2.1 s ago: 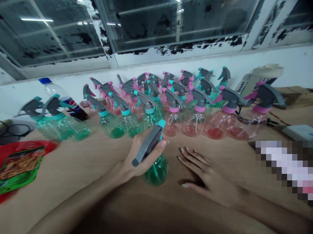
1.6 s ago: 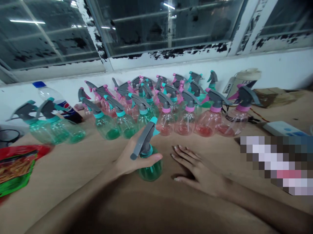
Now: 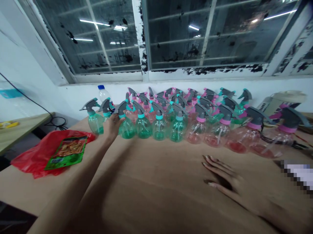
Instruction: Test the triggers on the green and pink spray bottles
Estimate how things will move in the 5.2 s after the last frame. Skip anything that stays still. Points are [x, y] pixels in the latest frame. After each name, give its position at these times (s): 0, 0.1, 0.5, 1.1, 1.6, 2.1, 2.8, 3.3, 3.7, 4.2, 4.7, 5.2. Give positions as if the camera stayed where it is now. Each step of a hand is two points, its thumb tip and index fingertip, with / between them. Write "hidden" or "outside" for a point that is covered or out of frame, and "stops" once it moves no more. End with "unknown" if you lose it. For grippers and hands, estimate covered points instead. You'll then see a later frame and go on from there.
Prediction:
green spray bottle with grey trigger head: [142, 124] [142, 124] [142, 124] [142, 124] [141, 123] [140, 138] [202, 165] [202, 162] [199, 161] stops
left hand: [123, 118]/[120, 116] [123, 118]/[120, 115] [114, 124]/[103, 117] [147, 120]/[139, 113] [144, 122]/[136, 114] [146, 141]/[139, 131] [208, 177]/[205, 148] [222, 177]/[219, 137] [213, 153]/[221, 142] [214, 147]/[215, 147] [213, 148]/[217, 144] [213, 145]/[213, 146]

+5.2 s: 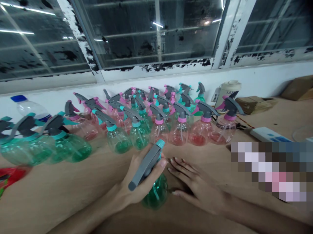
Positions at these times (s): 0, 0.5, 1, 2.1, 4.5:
green spray bottle with grey trigger head: [153, 181] [155, 181] [153, 180] [154, 183] [156, 192]
left hand: [163, 161]/[164, 161] [165, 161]/[168, 152] [163, 161]/[167, 157] [163, 160]/[166, 156] [164, 168]/[164, 150]

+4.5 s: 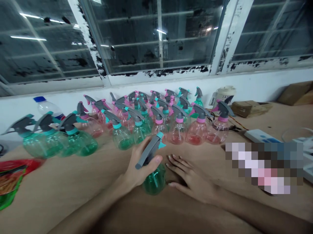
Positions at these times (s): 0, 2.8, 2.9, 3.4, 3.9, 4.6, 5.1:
green spray bottle with grey trigger head: [153, 169] [100, 135] stops
green spray bottle with grey trigger head: [121, 133] [121, 133] [121, 133] [120, 135] [131, 161] [141, 160] [143, 159]
left hand: [161, 157]/[161, 143] [117, 140]/[110, 134] [120, 134]/[112, 129] [119, 126]/[111, 124] [128, 155]/[126, 150] [151, 149]/[144, 130] [148, 144]/[149, 132]

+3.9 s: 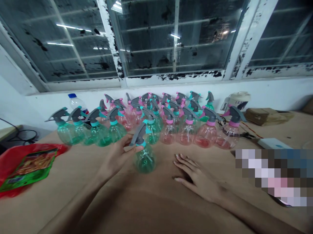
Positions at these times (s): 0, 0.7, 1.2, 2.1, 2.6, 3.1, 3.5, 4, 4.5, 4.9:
green spray bottle with grey trigger head: [143, 153] [152, 152] [153, 152] [153, 152] [153, 152] [156, 154] [157, 158] stops
left hand: [142, 146]/[140, 142] [162, 143]/[156, 127] [159, 139]/[161, 129] [163, 137]/[160, 139] [160, 139]/[159, 138] [163, 140]/[163, 138] [166, 143]/[164, 145] [166, 144]/[164, 145] [165, 143]/[164, 143] [164, 144]/[165, 142]

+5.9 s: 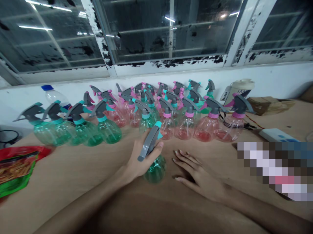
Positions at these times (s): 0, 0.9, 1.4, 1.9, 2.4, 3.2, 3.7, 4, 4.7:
green spray bottle with grey trigger head: [153, 157] [153, 158] [149, 157] [145, 157] [117, 136] [128, 122] stops
green spray bottle with grey trigger head: [147, 121] [147, 121] [147, 121] [147, 121] [147, 121] [147, 121] [147, 121] [149, 127] [159, 155]

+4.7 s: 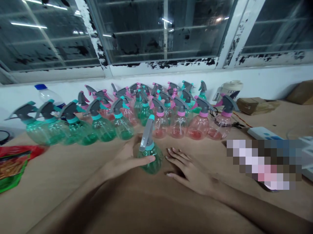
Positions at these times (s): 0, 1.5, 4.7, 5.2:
green spray bottle with grey trigger head: [150, 152] hidden [152, 142] [150, 143]

